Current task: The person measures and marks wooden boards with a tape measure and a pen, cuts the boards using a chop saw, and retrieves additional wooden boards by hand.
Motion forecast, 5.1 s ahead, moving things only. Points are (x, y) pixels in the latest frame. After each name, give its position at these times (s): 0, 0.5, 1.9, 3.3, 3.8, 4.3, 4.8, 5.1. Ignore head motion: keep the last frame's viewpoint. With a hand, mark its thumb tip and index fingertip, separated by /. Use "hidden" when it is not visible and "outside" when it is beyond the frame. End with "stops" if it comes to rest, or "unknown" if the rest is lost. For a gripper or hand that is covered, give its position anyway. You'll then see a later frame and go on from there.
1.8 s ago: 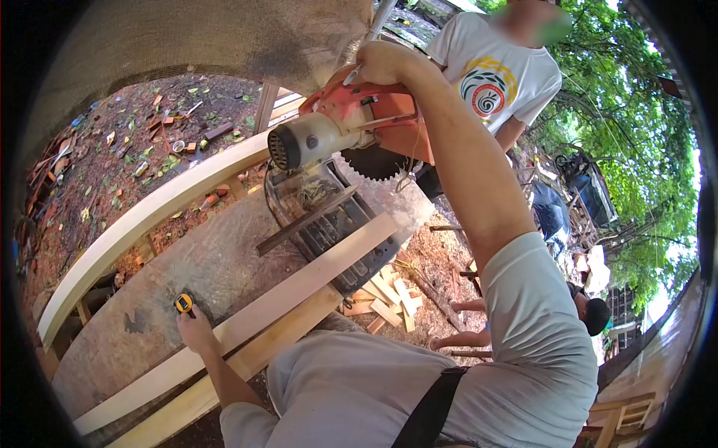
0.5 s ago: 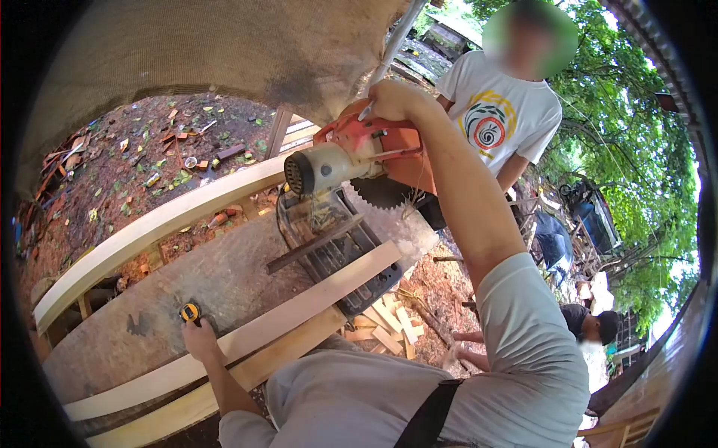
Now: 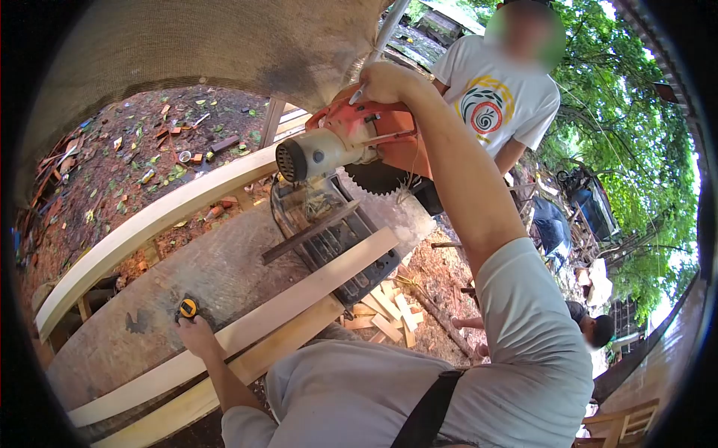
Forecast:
clear ballpoint pen: (357, 95) (358, 94) (358, 94) (359, 92) (358, 92) (358, 90) (365, 67) (360, 80)
right hand: (359, 102)/(366, 88) (356, 103)/(365, 86) (359, 103)/(365, 86) (362, 92)/(367, 81) (362, 93)/(364, 83) (363, 90)/(365, 81) (376, 65)/(381, 57) (370, 81)/(376, 74)

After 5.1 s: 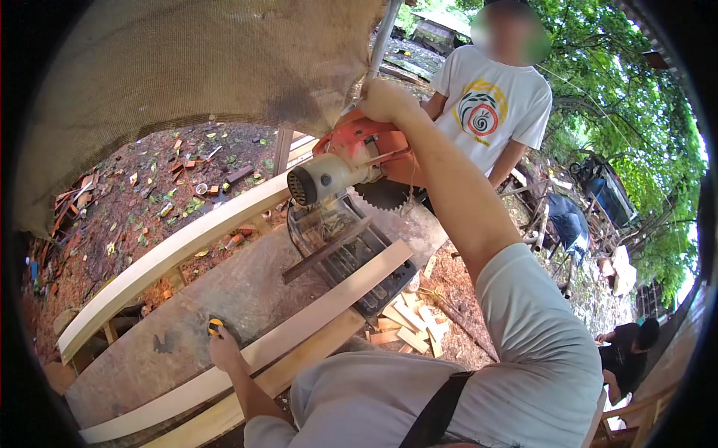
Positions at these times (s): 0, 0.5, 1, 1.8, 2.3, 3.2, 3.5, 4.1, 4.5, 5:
clear ballpoint pen: (353, 104) (352, 105) (354, 98) (357, 97) (356, 94) (465, 228) (512, 383) (524, 439) (529, 435) (373, 348)
right hand: (362, 104)/(367, 97) (358, 106)/(365, 99) (351, 102)/(362, 92) (351, 102)/(361, 93) (358, 95)/(360, 87) (451, 163)/(458, 154) (568, 351)/(570, 351) outside outside (352, 351)/(357, 344)

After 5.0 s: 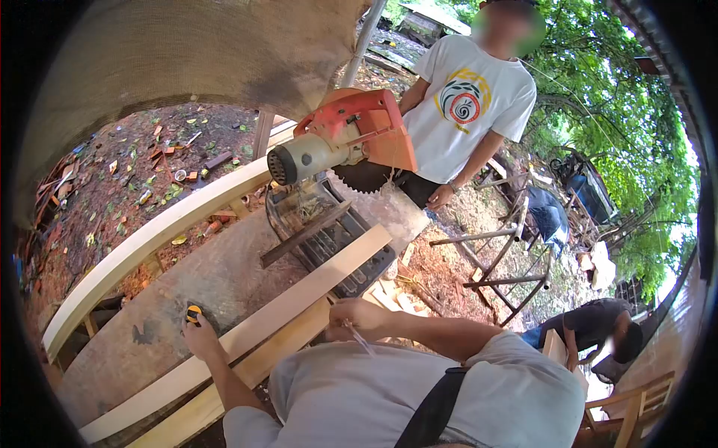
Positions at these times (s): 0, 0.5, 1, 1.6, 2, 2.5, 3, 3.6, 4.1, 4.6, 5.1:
yellow and black tape measure: (194, 314) (193, 314) (193, 315) (219, 283) (220, 268) stops
clear ballpoint pen: (355, 332) hidden hidden hidden hidden hidden hidden (350, 344) (293, 368) (278, 354) (270, 353)
left hand: (198, 316)/(194, 325) (198, 317)/(191, 326) (205, 319)/(193, 323) (226, 288)/(216, 285) (219, 278)/(204, 272) (226, 347)/(212, 345) (265, 376)/(244, 367) (234, 393)/(226, 385) (233, 385)/(223, 375) (192, 440)/(178, 426) (173, 447)/(159, 437)
right hand: (333, 335)/(338, 327) (373, 332)/(379, 329) (368, 338)/(367, 332) (375, 335)/(379, 333) (376, 335)/(374, 333) (381, 333)/(385, 331) (381, 349)/(380, 346) (344, 337)/(340, 328) (291, 366)/(280, 346) (281, 363)/(266, 345) (269, 369)/(255, 356)

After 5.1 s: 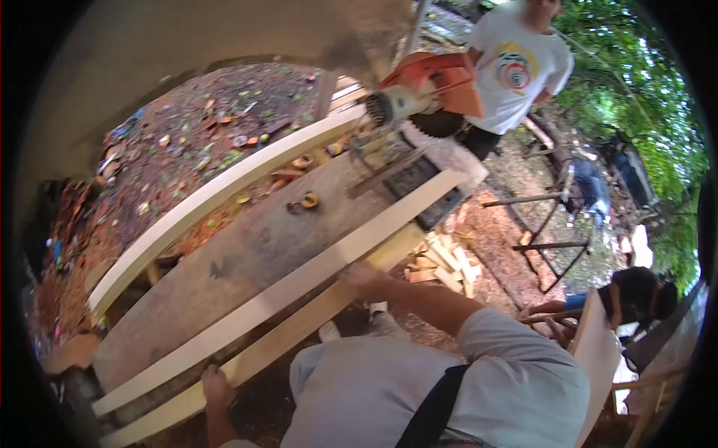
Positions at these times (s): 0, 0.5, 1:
left hand: (235, 387)/(222, 377) (232, 387)/(223, 376) (251, 382)/(231, 372)

